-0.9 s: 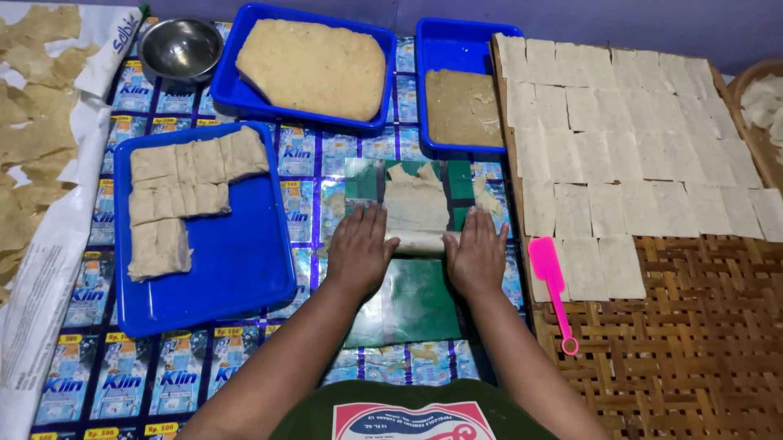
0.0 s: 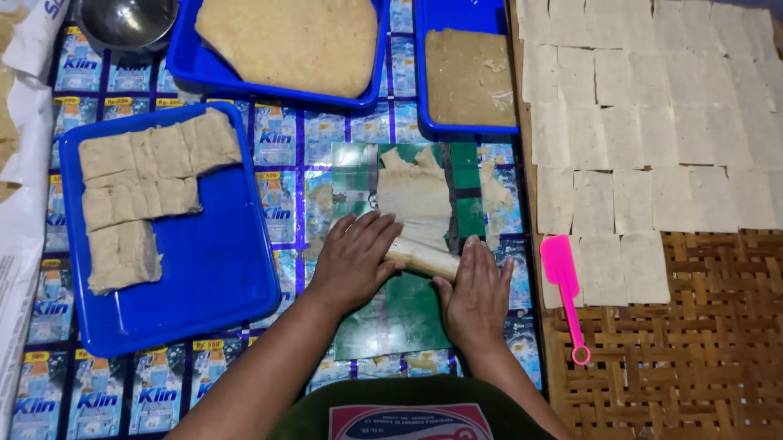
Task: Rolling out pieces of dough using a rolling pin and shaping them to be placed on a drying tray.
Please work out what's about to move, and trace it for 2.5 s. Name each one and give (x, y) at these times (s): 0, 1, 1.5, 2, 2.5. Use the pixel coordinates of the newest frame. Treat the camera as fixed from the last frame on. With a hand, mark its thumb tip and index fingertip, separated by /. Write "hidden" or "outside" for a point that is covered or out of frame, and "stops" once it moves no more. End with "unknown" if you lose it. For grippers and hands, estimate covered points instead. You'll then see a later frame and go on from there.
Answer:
pale rolling pin: (422, 258) (412, 239) (403, 178) (402, 219) (433, 281)
left hand: (403, 261)/(400, 222) (384, 250)/(373, 216) (365, 124)/(349, 95) (370, 212)/(362, 179) (373, 285)/(383, 260)
right hand: (437, 271)/(467, 237) (435, 256)/(458, 216) (432, 132)/(445, 96) (435, 209)/(438, 177) (547, 284)/(568, 265)

